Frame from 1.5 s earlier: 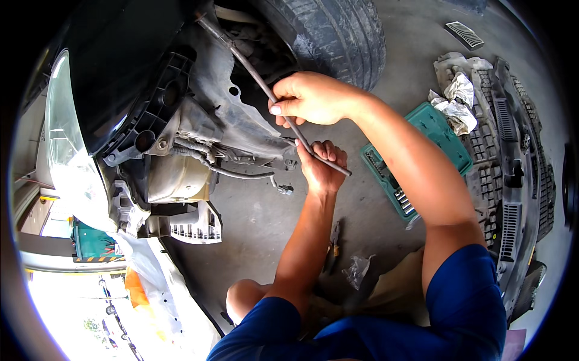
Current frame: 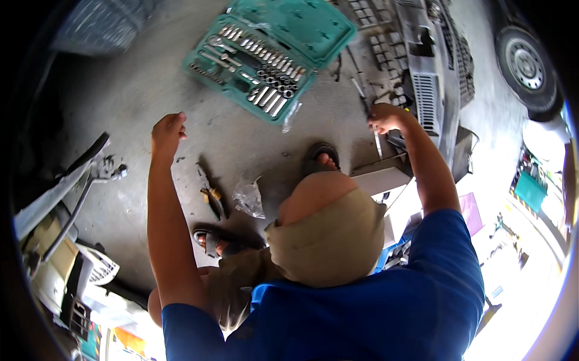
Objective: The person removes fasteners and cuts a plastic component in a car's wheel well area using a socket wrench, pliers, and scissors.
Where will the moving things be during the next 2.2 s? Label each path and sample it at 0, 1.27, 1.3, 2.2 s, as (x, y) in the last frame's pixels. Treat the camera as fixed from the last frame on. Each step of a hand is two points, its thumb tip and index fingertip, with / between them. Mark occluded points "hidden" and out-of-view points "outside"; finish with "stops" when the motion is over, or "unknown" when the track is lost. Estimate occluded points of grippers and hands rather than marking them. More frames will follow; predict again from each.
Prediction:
black-handled socket driver: (366, 106) (274, 101) (278, 103) (290, 75)
left hand: (182, 113)/(184, 120) (222, 33)/(224, 39) (212, 30)/(215, 36) (234, 50)/(237, 38)
right hand: (378, 128)/(371, 127) (277, 93)/(274, 100) (279, 103)/(276, 109) (284, 77)/(282, 79)

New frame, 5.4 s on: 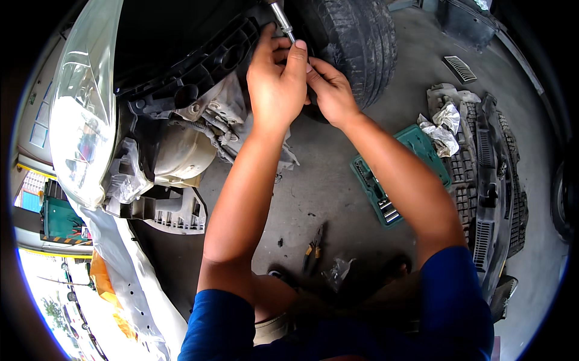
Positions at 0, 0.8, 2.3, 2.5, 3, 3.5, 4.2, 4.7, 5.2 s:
black-handled socket driver: (300, 56) (278, 60) (274, 61) (275, 61) (273, 63) (280, 60) stops
chrome deep socket: (280, 16) (262, 16) (257, 12) (257, 11) (254, 11) (259, 13) (256, 13) (258, 14) (261, 16)
left hand: (302, 44)/(277, 28) (291, 87)/(282, 67) (305, 103)/(266, 63) (308, 104)/(263, 60) (301, 106)/(271, 87) (306, 102)/(284, 98) (306, 106)/(283, 103) (310, 107)/(285, 92) (318, 108)/(290, 83)
right hand: (302, 65)/(293, 67) (276, 71)/(279, 79) (274, 77)/(281, 69) (273, 81)/(274, 74) (271, 78)/(279, 62) (280, 73)/(288, 68) (272, 75)/(284, 66) (274, 72)/(284, 64) (275, 77)/(286, 69)

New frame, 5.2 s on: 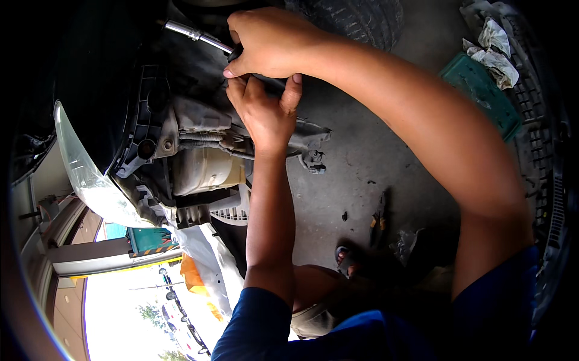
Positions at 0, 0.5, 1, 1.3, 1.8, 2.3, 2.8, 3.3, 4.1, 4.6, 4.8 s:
black-handled socket driver: (235, 54) (234, 54) (252, 74) (280, 71) (411, 162) (416, 166) hidden hidden hidden hidden hidden
chrome deep socket: (182, 30) (180, 26) (328, 66) (378, 95) (420, 127) hidden hidden hidden hidden hidden hidden
left hand: (307, 76)/(265, 62) (297, 77)/(269, 72) (300, 97)/(270, 94) (303, 97)/(277, 95) (405, 175)/(407, 178) (409, 177)/(405, 172) (401, 156)/(399, 146) (246, 108)/(235, 95) (233, 58)/(191, 42) (227, 80)/(209, 62) (237, 89)/(227, 66)
right hand: (234, 70)/(250, 53) (189, 48)/(211, 35) (171, 32)/(182, 24) unknown

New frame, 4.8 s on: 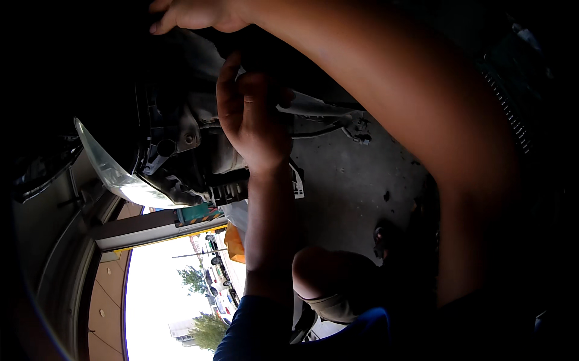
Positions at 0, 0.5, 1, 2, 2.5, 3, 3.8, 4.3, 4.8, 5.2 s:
left hand: (250, 77)/(239, 51) (260, 71)/(257, 45) (245, 86)/(251, 63) (288, 142)/(295, 130) (309, 133)/(316, 124) (319, 131)/(325, 122) (335, 128)/(341, 118) (337, 136)/(344, 123) (403, 157)/(404, 158) (412, 165)/(409, 166)
right hand: (161, 24)/(144, 30) (148, 31)/(145, 14) (165, 23)/(155, 19) (143, 34)/(146, 25) (146, 31)/(151, 31) (148, 30)/(153, 32) (143, 22)/(142, 29) (170, 21)/(172, 22) (509, 106)/(511, 124) (510, 226)/(513, 226)

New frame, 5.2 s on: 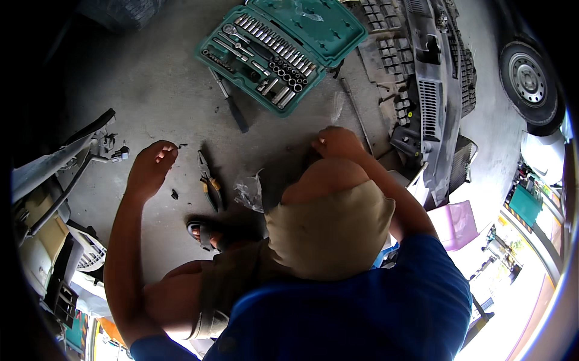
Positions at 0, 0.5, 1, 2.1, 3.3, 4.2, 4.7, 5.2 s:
left hand: (175, 153)/(173, 155) (212, 190)/(206, 188) unknown
right hand: (315, 144)/(319, 142) (240, 154)/(241, 149) (148, 87)/(147, 84) unknown

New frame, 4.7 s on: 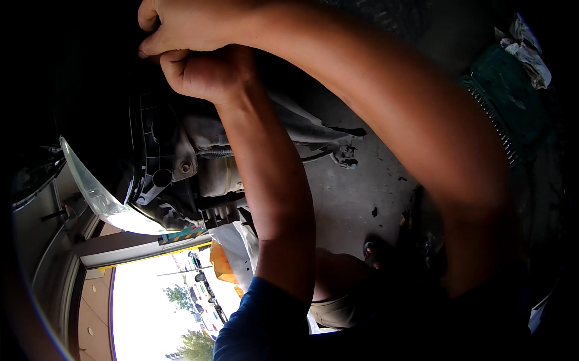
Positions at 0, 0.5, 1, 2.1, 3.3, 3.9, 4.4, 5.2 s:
left hand: (171, 34)/(177, 25) (178, 45)/(175, 41) (175, 51)/(167, 45) (157, 53)/(177, 53) (166, 27)/(192, 26) (144, 45)/(142, 41) (149, 48)/(164, 29) (131, 59)/(139, 59)
right hand: (151, 41)/(162, 28) outside outside (178, 4)/(181, 17) (164, 2)/outside (317, 74)/(310, 67) (316, 109)/(319, 107) (343, 110)/(341, 106)

